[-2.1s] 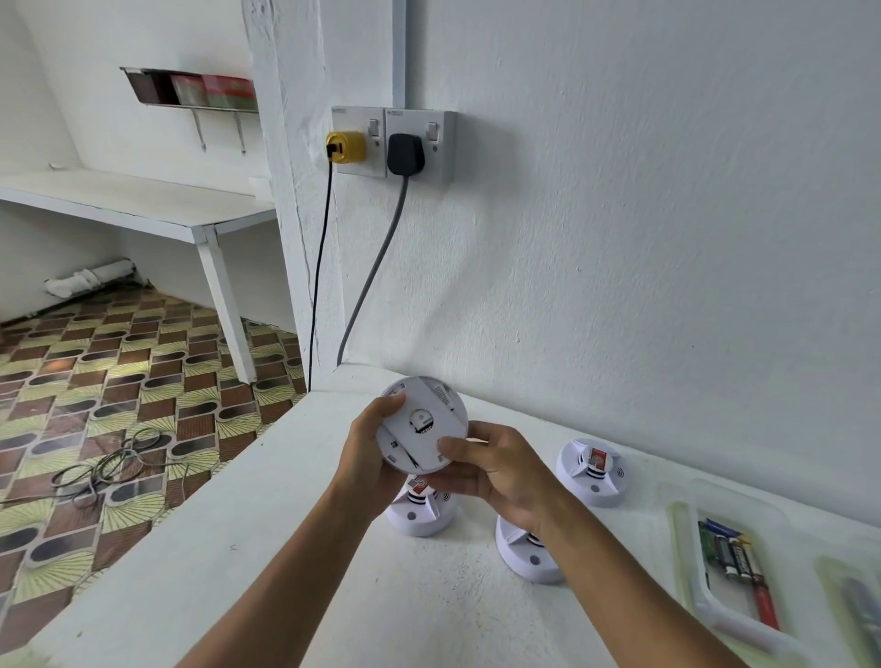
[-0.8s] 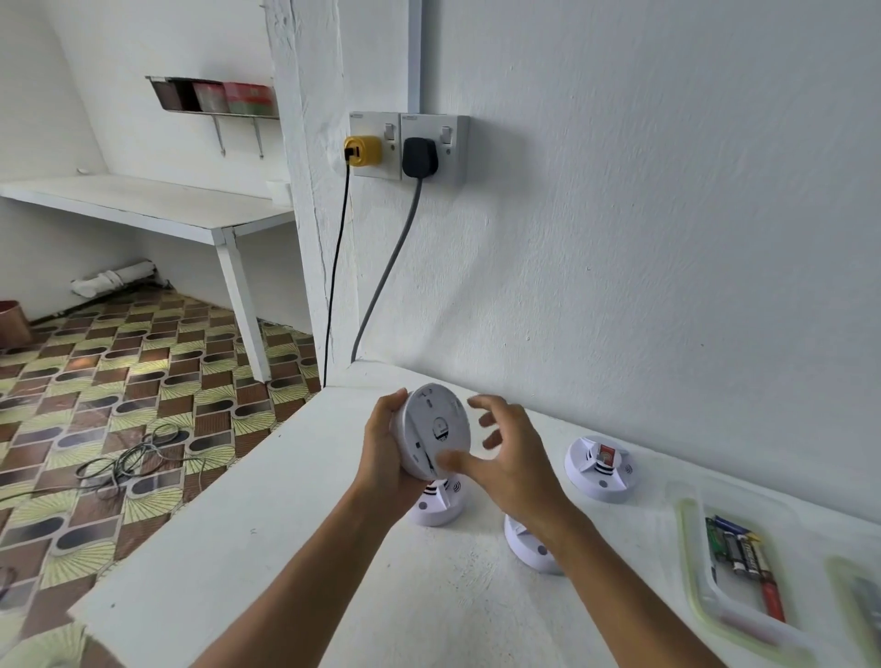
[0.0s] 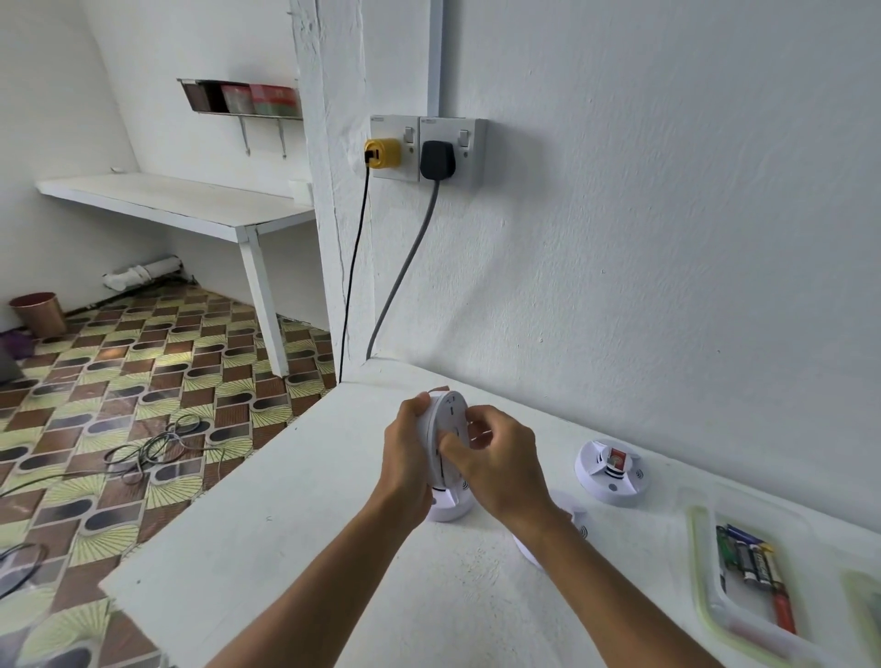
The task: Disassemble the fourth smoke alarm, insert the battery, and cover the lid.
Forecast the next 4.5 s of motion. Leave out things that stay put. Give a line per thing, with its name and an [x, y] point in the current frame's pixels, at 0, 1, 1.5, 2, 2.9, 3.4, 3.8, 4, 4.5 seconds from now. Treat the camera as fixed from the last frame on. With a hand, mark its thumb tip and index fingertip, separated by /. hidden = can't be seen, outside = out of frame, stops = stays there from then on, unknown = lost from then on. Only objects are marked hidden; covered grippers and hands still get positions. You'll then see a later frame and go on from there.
white round smoke alarm: [445, 439] [450, 440] [461, 434] [465, 418] [468, 505] [439, 553] [445, 559] stops
left hand: [423, 394]/[458, 398] [429, 403]/[456, 399] [439, 398]/[476, 384] [442, 387]/[473, 366] [433, 460]/[422, 420] [429, 585]/[403, 521] [430, 623]/[410, 517] [432, 628]/[409, 517] [458, 610]/[419, 514]
right hand: [440, 433]/[451, 412] [504, 430]/[487, 420] [456, 430]/[485, 411] [462, 427]/[480, 412] [487, 481]/[461, 465] [448, 606]/[459, 511] [444, 604]/[467, 518] [447, 605]/[466, 520] [451, 603]/[468, 515]

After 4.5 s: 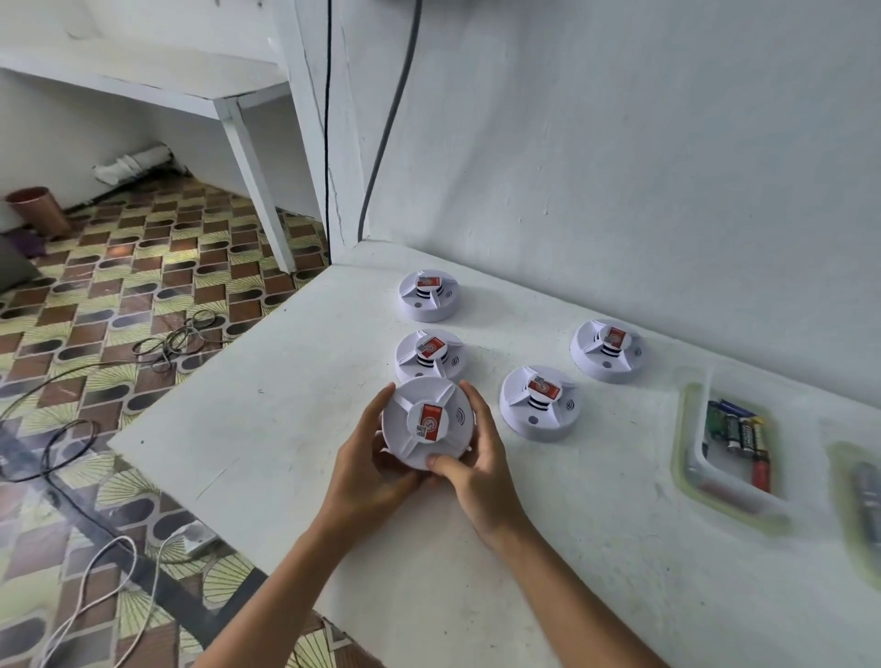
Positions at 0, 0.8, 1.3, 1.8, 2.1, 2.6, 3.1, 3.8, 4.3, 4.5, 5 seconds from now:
right hand: [432, 462]/[451, 387] [435, 458]/[447, 384] [436, 461]/[450, 384] [430, 457]/[463, 374] [420, 448]/[443, 365] [432, 453]/[444, 379] [434, 455]/[445, 382] [433, 456]/[446, 381] [425, 445]/[445, 379] [426, 449]/[445, 380] [433, 456]/[447, 383]

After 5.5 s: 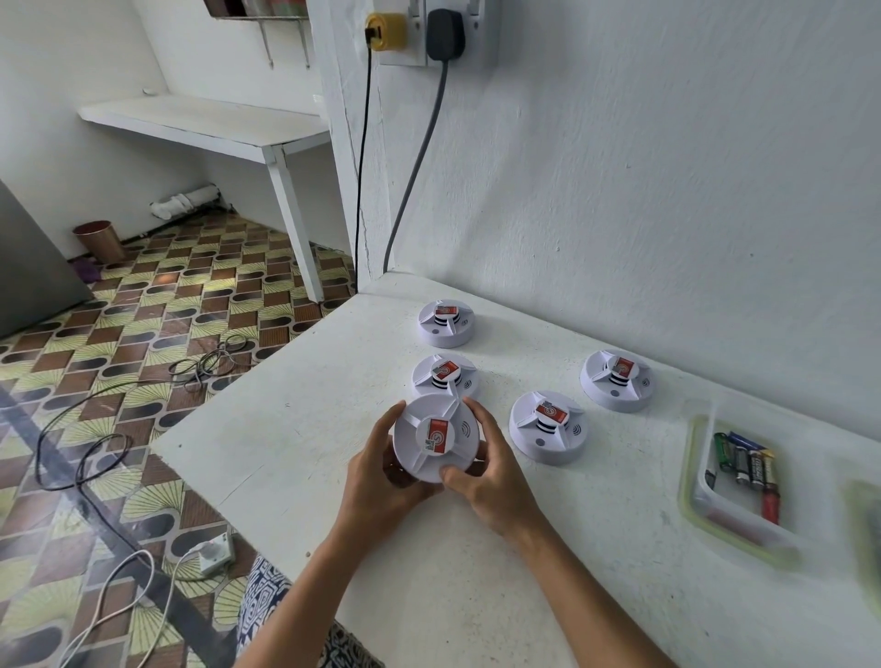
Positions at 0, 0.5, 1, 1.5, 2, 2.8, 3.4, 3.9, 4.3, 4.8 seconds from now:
right hand: [442, 471]/[459, 401] [441, 471]/[458, 402] [474, 463]/[459, 399] [472, 461]/[455, 400] [472, 461]/[453, 400] [473, 460]/[455, 400] [473, 458]/[455, 400] [472, 458]/[455, 400] [472, 461]/[456, 401] [461, 447]/[456, 402]

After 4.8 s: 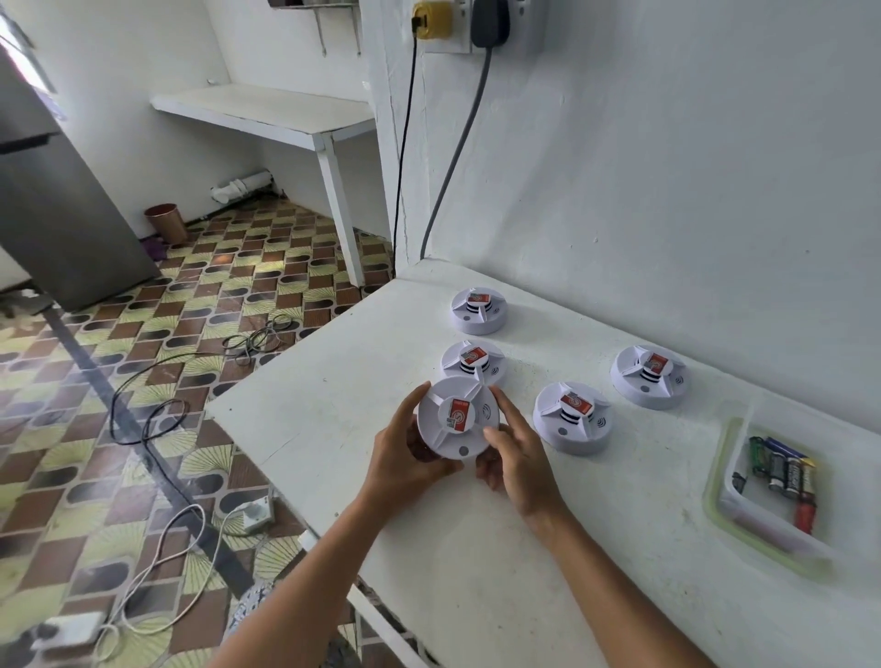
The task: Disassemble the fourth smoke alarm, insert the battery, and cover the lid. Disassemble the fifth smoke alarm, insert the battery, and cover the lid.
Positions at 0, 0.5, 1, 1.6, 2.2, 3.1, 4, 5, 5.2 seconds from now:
white round smoke alarm: [458, 417] [501, 364] [565, 332] [559, 343] [551, 339] stops
white round smoke alarm: [650, 375] [650, 375] [639, 360] [637, 365] [683, 377] [648, 343] [664, 325] outside outside
white alarm cover plate: hidden hidden hidden hidden hidden [663, 352] [632, 386] stops
black battery: hidden hidden hidden hidden hidden hidden [670, 352] outside outside
black battery: hidden hidden hidden hidden hidden hidden [664, 342] outside outside
left hand: [464, 460]/[429, 385] [508, 410]/[499, 324] [562, 361]/[569, 312] [558, 377]/[564, 327] [696, 400]/[699, 362] [660, 316]/[683, 341] [645, 297]/[686, 314] outside outside
right hand: [483, 428]/[481, 386] [520, 371]/[519, 343] [641, 365]/[644, 342] [625, 376]/[645, 351] [688, 391]/[704, 355] [618, 370]/[670, 347] [687, 366]/[697, 349] outside outside

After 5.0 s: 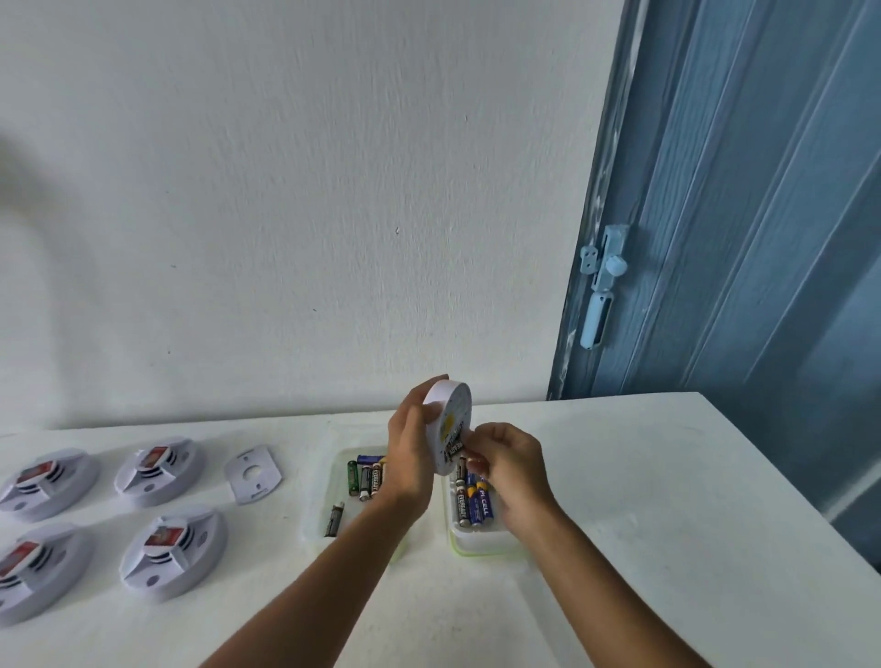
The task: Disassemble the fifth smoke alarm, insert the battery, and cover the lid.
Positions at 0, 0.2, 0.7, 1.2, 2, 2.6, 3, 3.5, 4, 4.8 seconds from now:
white round smoke alarm: [446, 427] [437, 433] [413, 429] [417, 423] [393, 427] [364, 432] [301, 434] [289, 437] [287, 436] [275, 430]
black battery: [456, 448] [457, 445] [498, 505] [500, 504] stops
black battery: [452, 438] [442, 445] [421, 439] [426, 430] [452, 425] [476, 453] [489, 469] stops
black Eveready battery: [365, 481] [365, 481] [365, 481] [365, 481] [365, 481] [365, 481] [365, 481] [353, 469] [317, 434] [293, 443]
left hand: [440, 406]/[459, 381] [434, 414]/[450, 392] [397, 404]/[420, 398] [395, 399]/[436, 397] [371, 398]/[405, 399] [341, 407]/[373, 402] [276, 410]/[308, 403] [260, 414]/[297, 405] [258, 412]/[303, 404] [242, 410]/[281, 398]
right hand: [464, 440]/[469, 443] [469, 435]/[475, 428] [496, 460]/[489, 456] [424, 439]/[426, 411] [444, 409]/[443, 403] [481, 449]/[476, 445] [379, 474]/[371, 463] [346, 487]/[347, 453] [333, 413]/[322, 414] [315, 428]/[308, 429]

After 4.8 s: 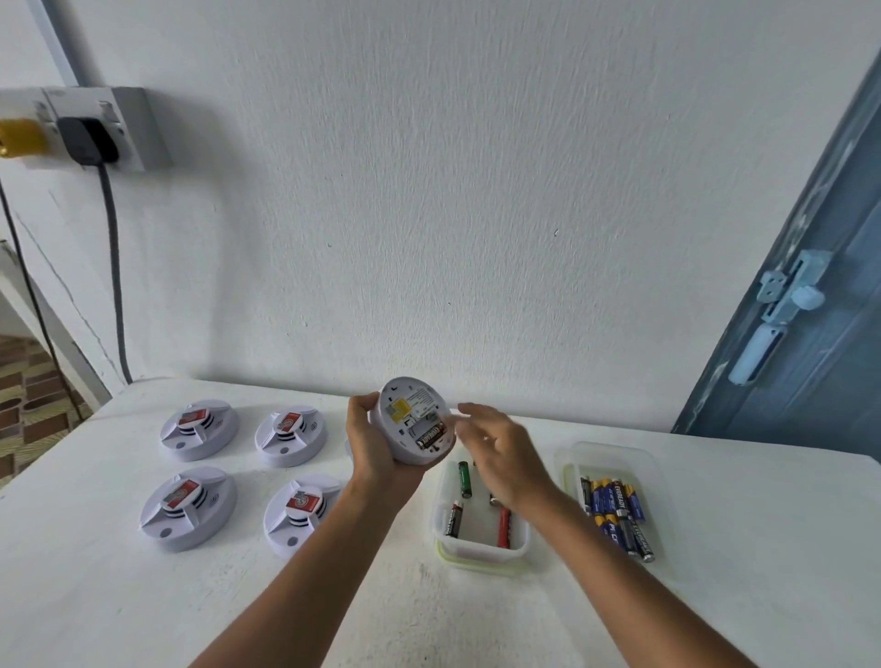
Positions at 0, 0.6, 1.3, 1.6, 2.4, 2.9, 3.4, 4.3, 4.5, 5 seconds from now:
white round smoke alarm: [414, 420] [408, 435] [422, 430] [420, 429] [431, 430] [329, 451] [247, 434] [193, 434] [193, 436] [190, 442]
white alarm cover plate: [364, 452] [364, 452] [364, 452] [364, 452] [364, 452] [364, 452] [350, 448] [219, 426] [213, 430] [210, 435]
black Eveready battery: [431, 437] [424, 453] [435, 454] [435, 454] [438, 456] [350, 468] [264, 450] hidden hidden hidden
black Eveready battery: [493, 497] [482, 488] [440, 433] [434, 434] [431, 443] [341, 460] [238, 442] hidden hidden hidden
left hand: [388, 396]/[422, 390] [385, 409]/[418, 406] [400, 399]/[438, 399] [400, 399]/[438, 399] [401, 396]/[458, 401] [301, 423]/[336, 414] [219, 402]/[264, 401] [184, 399]/[215, 401] [172, 395]/[227, 400] [165, 392]/[227, 404]
right hand: [456, 426]/[444, 424] [484, 500]/[476, 476] [430, 438]/[449, 432] [416, 443]/[430, 406] [447, 434]/[446, 396] [421, 427]/[414, 421] [343, 466]/[353, 452] [195, 438]/[208, 401] [191, 446]/[203, 409] [182, 451]/[190, 414]

